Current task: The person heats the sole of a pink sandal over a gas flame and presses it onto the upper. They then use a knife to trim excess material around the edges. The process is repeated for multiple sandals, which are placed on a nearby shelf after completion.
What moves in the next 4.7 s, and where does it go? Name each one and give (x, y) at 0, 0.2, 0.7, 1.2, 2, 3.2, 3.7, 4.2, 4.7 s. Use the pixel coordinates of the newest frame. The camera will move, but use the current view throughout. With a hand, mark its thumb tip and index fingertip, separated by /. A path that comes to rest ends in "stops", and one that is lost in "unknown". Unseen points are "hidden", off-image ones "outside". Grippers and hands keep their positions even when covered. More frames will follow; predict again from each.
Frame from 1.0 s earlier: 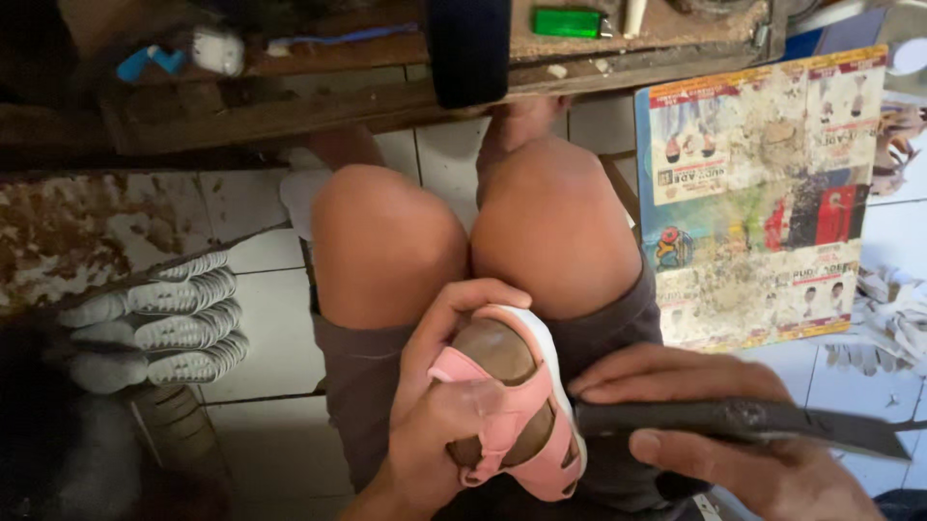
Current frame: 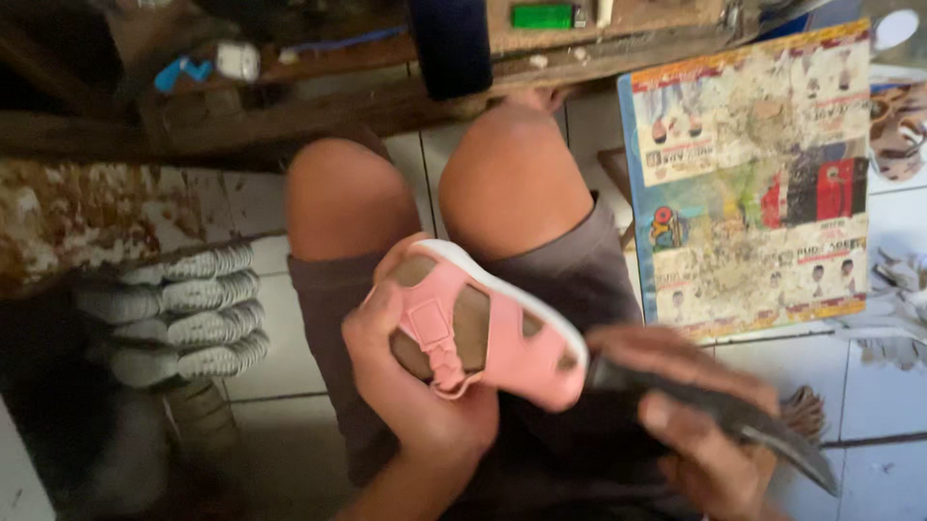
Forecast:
pink sandal on a shoe last: (482, 330) (539, 403) (510, 380) (499, 357) (500, 352) (489, 352) (501, 355) (499, 356) (488, 343)
dark metal hammer: (710, 408) (774, 348) (663, 263) (675, 282) (688, 411) (699, 391) (706, 375) (702, 422) (706, 349)
left hand: (393, 297)/(427, 253) (480, 419)/(505, 333) (541, 429)/(528, 354) (516, 387)/(524, 337) (499, 322)/(524, 312) (489, 329)/(502, 306) (519, 359)/(518, 316) (518, 320)/(528, 314) (509, 339)/(508, 302)
right hand: (653, 408)/(624, 348) (744, 351)/(655, 320) (621, 321)/(567, 323) (615, 346)/(566, 327) (605, 403)/(589, 355) (617, 413)/(599, 367) (608, 370)/(596, 323) (603, 395)/(593, 346) (620, 367)/(589, 332)

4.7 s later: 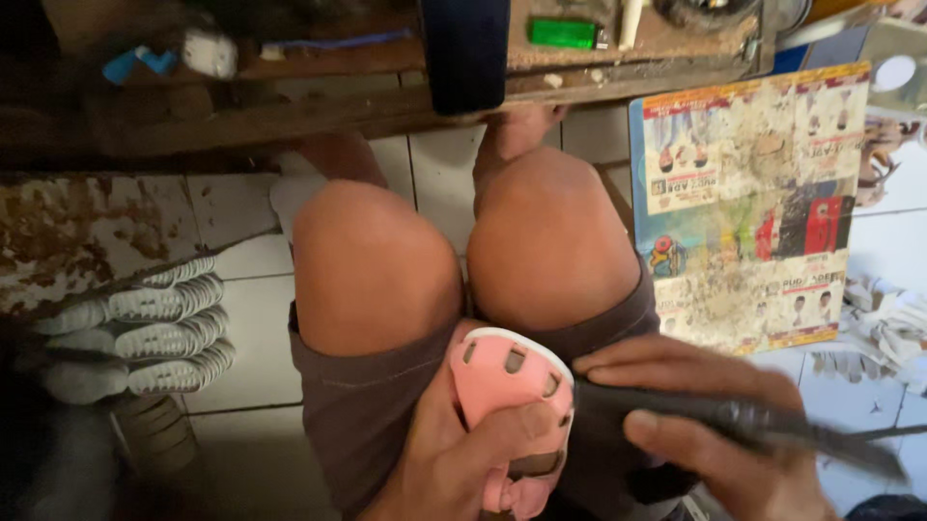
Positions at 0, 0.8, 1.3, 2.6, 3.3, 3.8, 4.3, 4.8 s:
pink sandal on a shoe last: (516, 412) (535, 413) (553, 426) (455, 313) (470, 353) (500, 376) (507, 432) (503, 397)
dark metal hammer: (736, 417) (765, 373) (769, 346) (729, 486) (752, 448) (757, 417) (774, 438) (740, 419)
left hand: (543, 413)/(534, 361) (568, 470)/(564, 371) (589, 476)/(564, 406) (493, 310)/(349, 248) (545, 384)/(539, 342) (541, 373)/(491, 288) (470, 425)/(458, 289) (497, 409)/(485, 295)
right hand: (644, 429)/(607, 384) (670, 439)/(607, 402) (683, 423)/(626, 388) (629, 430)/(625, 365) (647, 456)/(600, 406) (646, 419)/(608, 370) (708, 458)/(628, 401) (630, 429)/(593, 387)

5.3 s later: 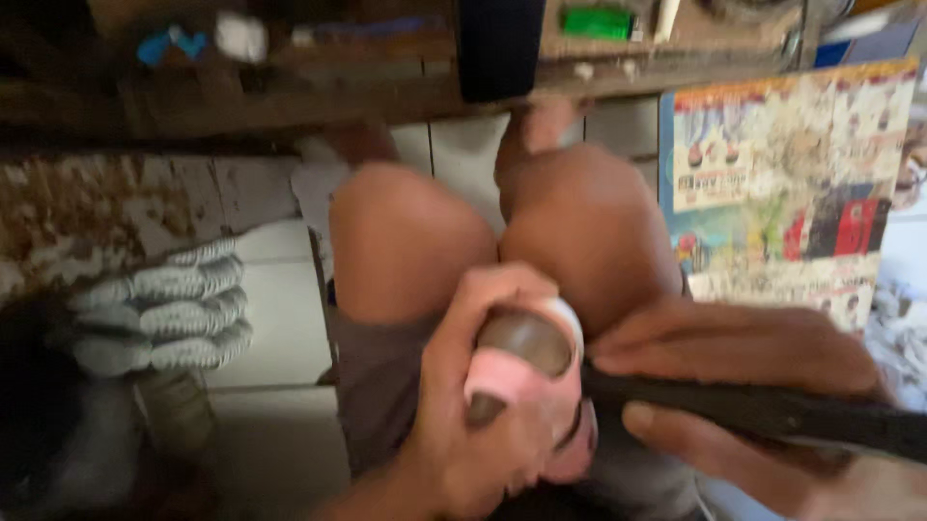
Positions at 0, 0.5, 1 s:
dark metal hammer: (768, 412) (778, 371) (798, 368)
left hand: (563, 398)/(555, 285) (543, 396)/(540, 299) (576, 430)/(558, 294)
right hand: (656, 429)/(623, 375) (692, 404)/(644, 352) (686, 392)/(642, 353)

